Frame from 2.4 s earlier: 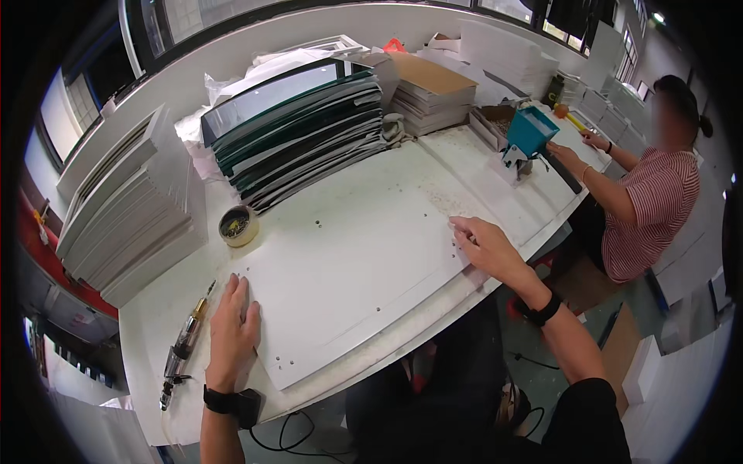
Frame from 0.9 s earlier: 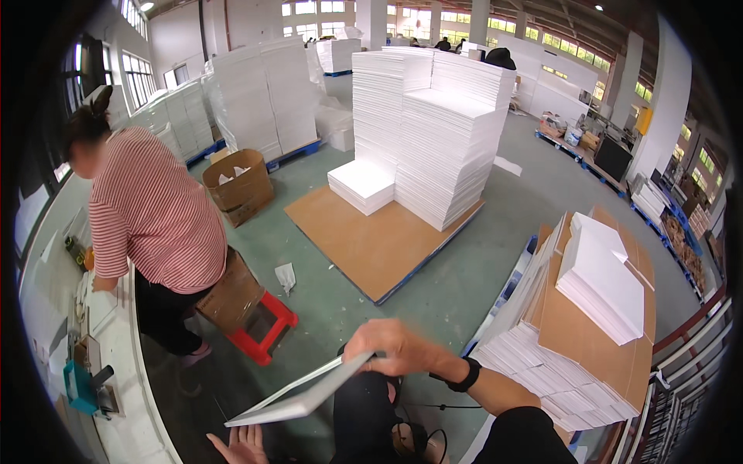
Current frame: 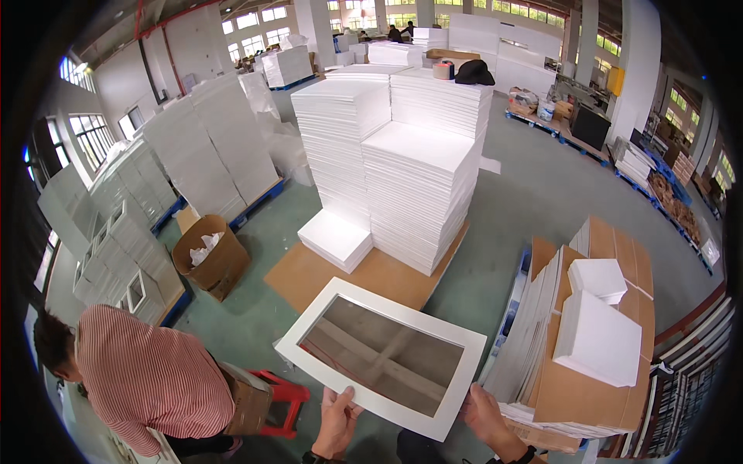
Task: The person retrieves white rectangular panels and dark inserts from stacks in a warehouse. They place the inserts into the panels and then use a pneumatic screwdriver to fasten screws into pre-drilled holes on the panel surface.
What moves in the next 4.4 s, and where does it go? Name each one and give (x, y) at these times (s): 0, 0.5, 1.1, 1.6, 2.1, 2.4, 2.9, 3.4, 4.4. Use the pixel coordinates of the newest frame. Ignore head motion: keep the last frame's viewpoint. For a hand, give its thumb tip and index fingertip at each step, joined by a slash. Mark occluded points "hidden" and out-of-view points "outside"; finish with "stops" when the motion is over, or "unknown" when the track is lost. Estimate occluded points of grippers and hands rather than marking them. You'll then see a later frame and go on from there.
white framed mirror panel: (381, 354) (452, 211) (422, 144) (419, 146) (421, 141) (424, 145) (427, 130) stops
small white sheet: (599, 277) (599, 277) (599, 277) (599, 277) (599, 277) (599, 277) (601, 280) (604, 273) (480, 135)
left hand: (350, 389)/(345, 378) (423, 228)/(422, 225) (400, 154)/(397, 161) (399, 158)/(398, 163) (395, 157)/(390, 171) (392, 154)/(387, 167) (572, 252)/(569, 245) (583, 277)/(580, 271) (487, 158)/(488, 148)
right hand: (470, 387)/(458, 384) (516, 246)/(508, 249) (466, 159)/(461, 165) (461, 163)/(456, 170) (457, 159)/(463, 180) (470, 174)/(471, 188) (596, 294)/(597, 303) (597, 299)/(593, 308) (517, 169)/(514, 167)

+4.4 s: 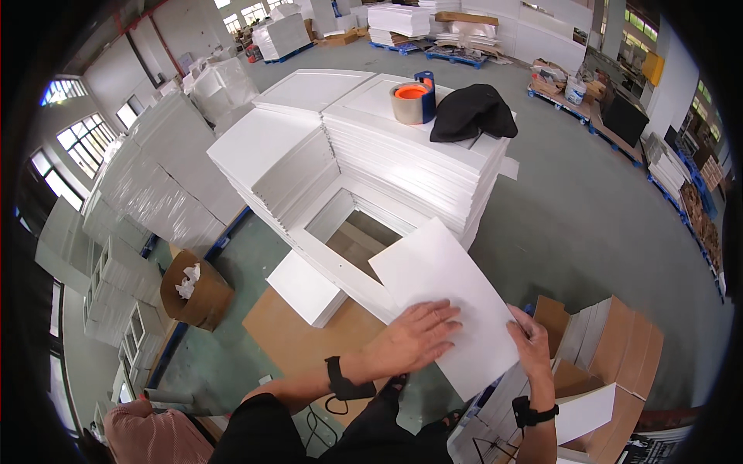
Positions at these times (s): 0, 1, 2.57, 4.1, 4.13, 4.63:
small white sheet: (447, 304) (370, 237) (334, 217) (334, 217) (334, 217) hidden
large white sheet: outside outside outside (433, 308) (424, 299) (376, 240)
left hand: (448, 348)/(458, 326) (373, 247)/(370, 224) outside/(538, 456) (396, 338)/(395, 330) (387, 330)/(386, 323) (337, 258)/(315, 254)
right hand: (511, 325)/(510, 309) (515, 384)/(519, 379) outside (505, 381)/(496, 379) (500, 369)/(493, 372) (448, 258)/(452, 272)

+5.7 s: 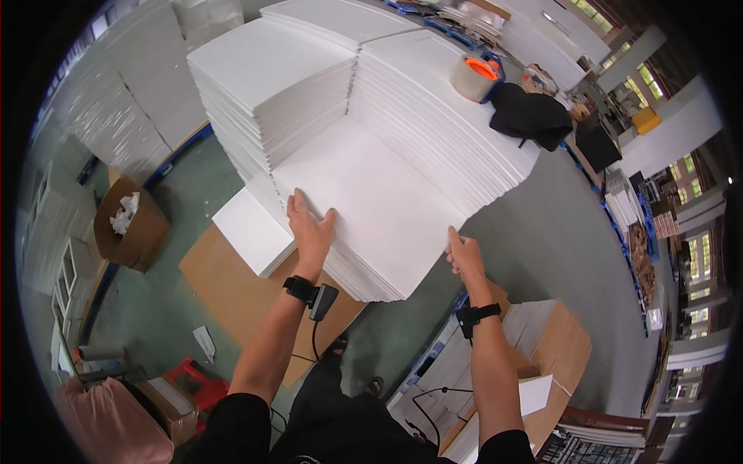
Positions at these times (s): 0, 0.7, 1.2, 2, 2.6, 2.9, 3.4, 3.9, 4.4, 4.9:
large white sheet: (366, 203) (380, 192) hidden hidden hidden hidden hidden hidden hidden hidden
left hand: (332, 212)/(297, 191) (294, 430)/(294, 431) (321, 461)/(318, 456) outside unknown
right hand: (456, 230)/(452, 254) (398, 359)/(405, 366) (328, 374)/(341, 375) outside outside outside outside unknown

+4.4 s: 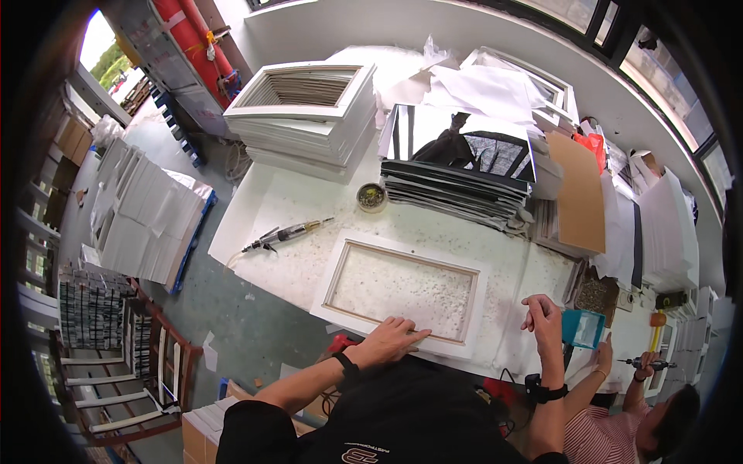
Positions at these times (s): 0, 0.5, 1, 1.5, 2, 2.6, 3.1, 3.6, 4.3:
dark-backed mirror insert: (459, 142) (459, 142) (460, 143) (475, 129) (452, 152) (420, 276) (405, 281) (402, 282) (398, 282)
left hand: (412, 349)/(428, 331) (415, 244)/(420, 212) (436, 183)/(437, 152) (441, 166)/(448, 139) (407, 129)/(416, 117) (315, 273)/(313, 266) (330, 287)/(324, 268) (329, 293)/(324, 269) (328, 303)/(320, 264)
right hand: (532, 298)/(524, 305) (544, 219)/(538, 222) (529, 179)/(529, 188) (549, 157)/(549, 166) (572, 194)/(575, 177) (487, 283)/(481, 283) (468, 283)/(462, 283) (465, 285)/(460, 290) (445, 316)/(464, 310)

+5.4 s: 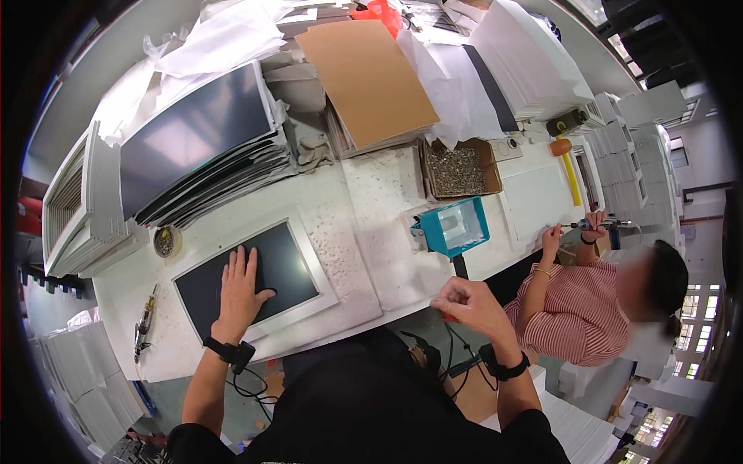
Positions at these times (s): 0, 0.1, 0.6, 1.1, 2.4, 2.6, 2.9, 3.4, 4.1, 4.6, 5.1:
teal glue roller: (453, 229) (453, 229) (456, 223) (361, 235) (200, 277) (170, 282) (236, 240) (305, 273) (178, 306) (246, 269) (412, 202)
left hand: (276, 296)/(261, 250) (327, 292)/(313, 245) (422, 250)/(411, 213) (373, 291)/(368, 274) (207, 326)/(188, 320) (207, 325)/(188, 320) (205, 325)/(187, 320) (201, 326)/(184, 319) (202, 335)/(178, 328) (208, 333)/(182, 323) (205, 337)/(185, 325)
right hand: (431, 306)/(441, 296) (458, 284)/(473, 272) (456, 255)/(463, 250) (391, 254)/(395, 246) (240, 270)/(238, 258) (211, 276)/(210, 265) (281, 243)/(283, 233) (351, 271)/(353, 260) (215, 302)/(213, 290) (292, 265)/(294, 256) (426, 232)/(437, 227)

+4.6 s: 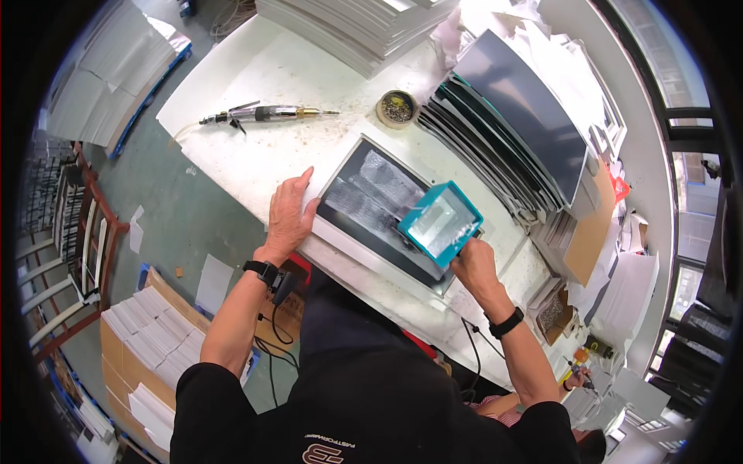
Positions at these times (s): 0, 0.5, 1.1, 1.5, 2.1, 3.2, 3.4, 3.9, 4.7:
teal glue roller: (440, 224) (557, 318) (546, 344) (539, 341) stops
brown and white backing board: (590, 226) (590, 226) (590, 226) (590, 226) (590, 226) (638, 259) (646, 238) (403, 285) (405, 272)
left hand: (314, 202)/(311, 168) (302, 198)/(303, 169) (295, 190)/(296, 166) (296, 190)/(294, 165) (319, 202)/(319, 166) (580, 312)/(569, 305) (552, 326)/(543, 323) (300, 164)/(316, 173) (344, 222)/(359, 221)
right hand: (450, 255)/(460, 254) (530, 331)/(532, 334) (521, 354)/(529, 356) (513, 349)/(521, 352) (524, 364)/(532, 365) (610, 290)/(610, 287) (621, 298)/(638, 288) (479, 347)/(472, 347) (482, 317)/(464, 303)

